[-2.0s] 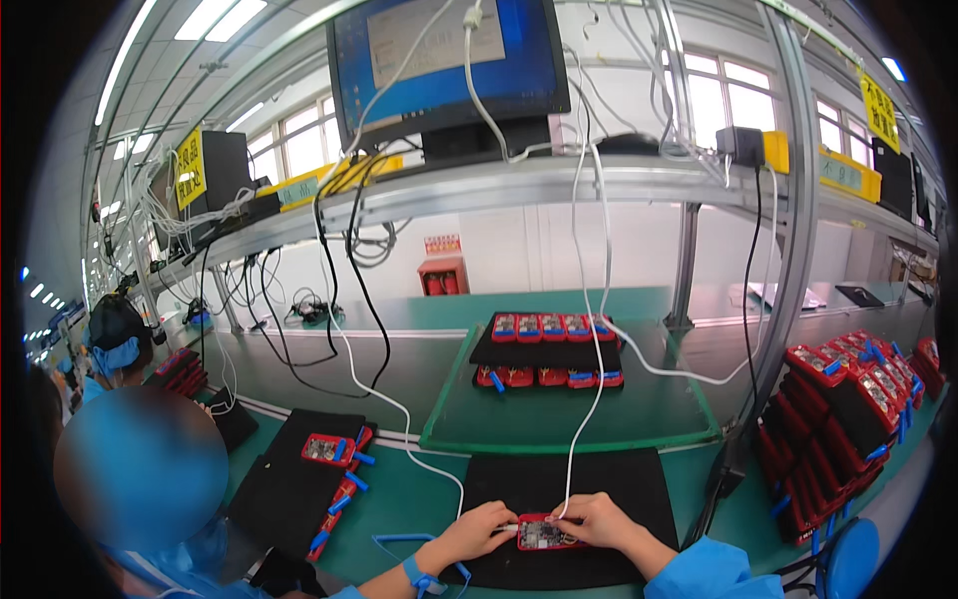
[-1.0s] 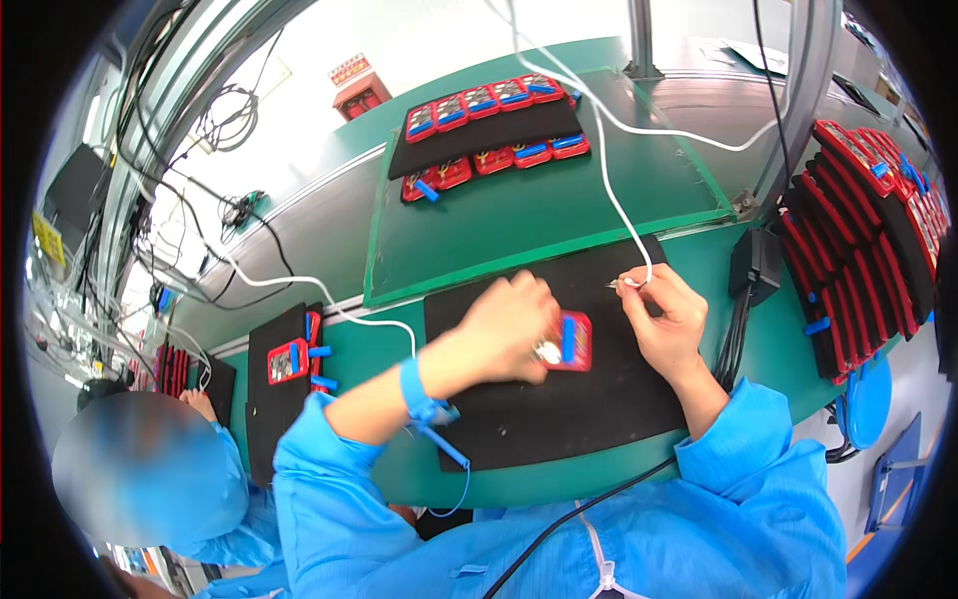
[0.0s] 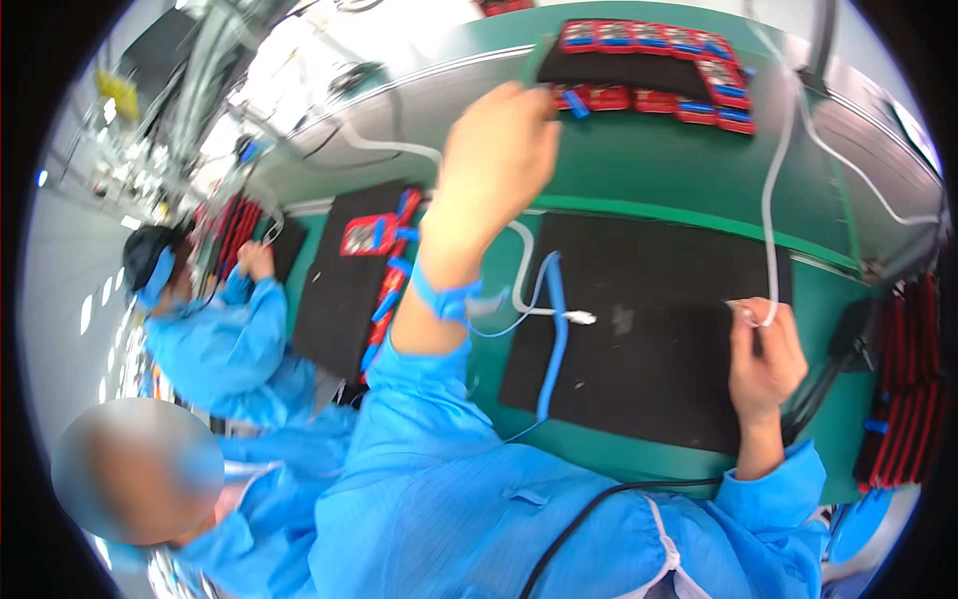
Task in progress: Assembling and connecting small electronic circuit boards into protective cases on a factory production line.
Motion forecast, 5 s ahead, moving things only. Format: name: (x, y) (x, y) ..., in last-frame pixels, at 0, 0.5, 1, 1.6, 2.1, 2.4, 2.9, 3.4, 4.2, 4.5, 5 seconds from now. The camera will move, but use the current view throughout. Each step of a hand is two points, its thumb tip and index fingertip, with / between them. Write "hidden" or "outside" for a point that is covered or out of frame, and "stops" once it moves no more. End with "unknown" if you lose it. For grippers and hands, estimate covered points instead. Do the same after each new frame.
red case with circuit board and blue battery: (368, 235) (364, 234) (638, 330) (654, 345) (653, 345) (653, 343) (666, 352) (654, 359) stops
white test probe cable: (769, 187) (755, 190) (752, 206) (690, 242) (699, 265) (703, 266) (720, 264) (696, 277) (698, 288) (692, 288) (689, 291)
left hand: (542, 128)/(535, 108) (391, 242)/(334, 230) (615, 377)/(654, 270) (650, 322)/(652, 309) (655, 328)/(656, 316) (642, 334)/(664, 298) (639, 379)/(649, 311) (648, 338)/(647, 328) stops
right hand: (739, 312)/(744, 306) (729, 300)/(731, 298) (731, 283)/(735, 274) (661, 316)/(661, 301) (668, 322)/(669, 315) (675, 319)/(675, 309) (687, 315)/(684, 304) (662, 332)/(662, 319) stops

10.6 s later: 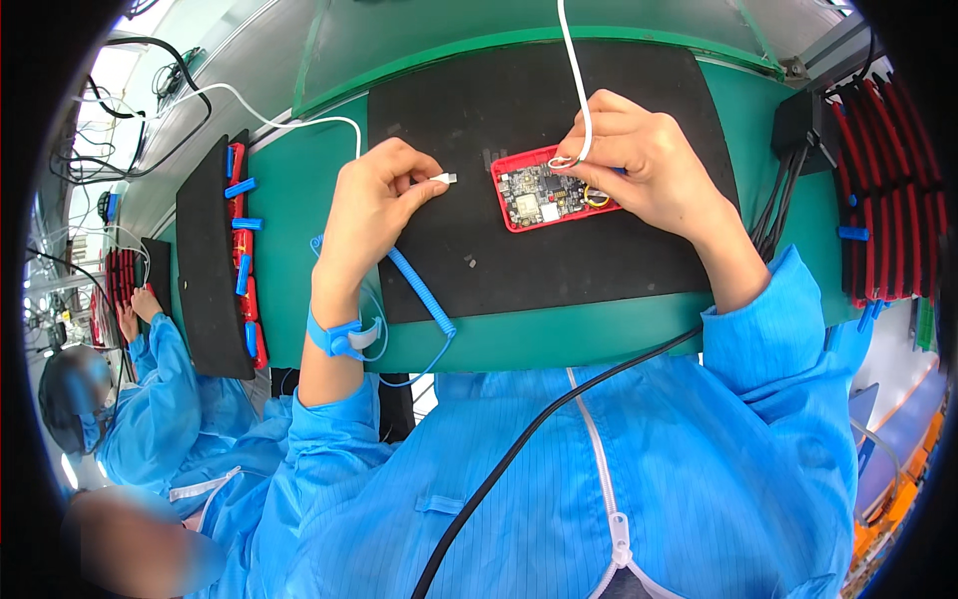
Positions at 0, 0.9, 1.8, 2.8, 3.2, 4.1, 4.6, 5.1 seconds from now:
white USB cable: (275, 124) (279, 145) (279, 148) (214, 150) stops
white test probe cable: (572, 57) hidden hidden outside outside outside stops
left hand: (440, 188)/(434, 175) (467, 202)/(461, 193) (481, 196)/(472, 187) unknown

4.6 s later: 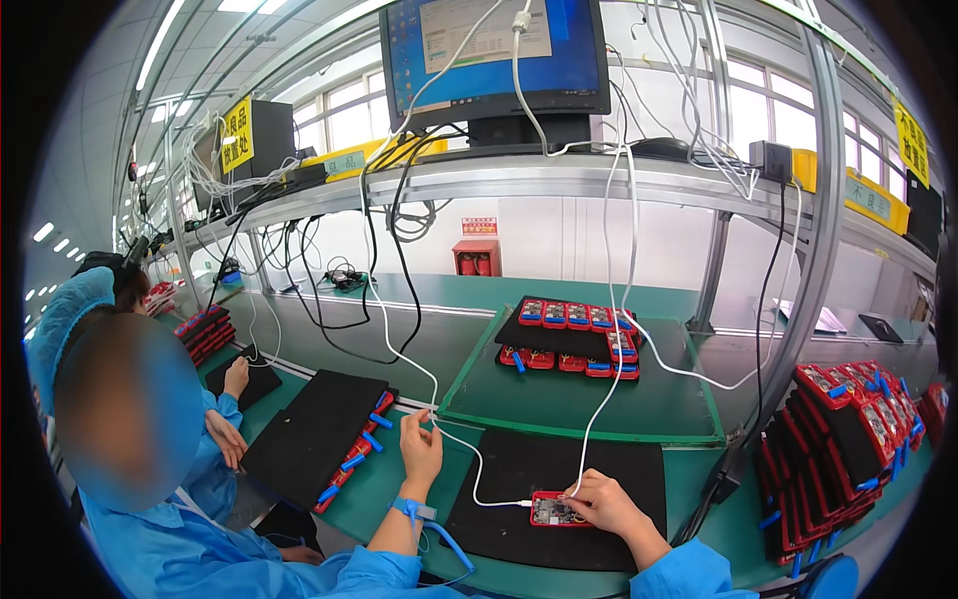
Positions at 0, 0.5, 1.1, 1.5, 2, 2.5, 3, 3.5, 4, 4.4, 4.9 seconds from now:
white USB cable: (433, 404) (433, 404) (433, 404) (433, 404) (433, 404) (433, 404) (433, 404) (433, 404) (433, 404) (449, 416) (442, 405)
left hand: (435, 428)/(426, 411) (434, 429)/(429, 414) (450, 435)/(459, 416) (447, 435)/(445, 413) (446, 435)/(443, 413) (445, 436)/(444, 415) (444, 435)/(442, 415) (442, 433)/(442, 413) (507, 493)/(518, 474) (526, 504)/(531, 495) (514, 514)/(530, 480)
right hand: (565, 503)/(563, 496) (565, 502)/(562, 497) (563, 502)/(562, 496) (563, 503)/(562, 497) (562, 503)/(561, 497) (562, 502)/(560, 497) (560, 503)/(558, 497) (561, 503)/(559, 497) (565, 504)/(564, 499) (579, 481)/(578, 481) (597, 472)/(595, 473)

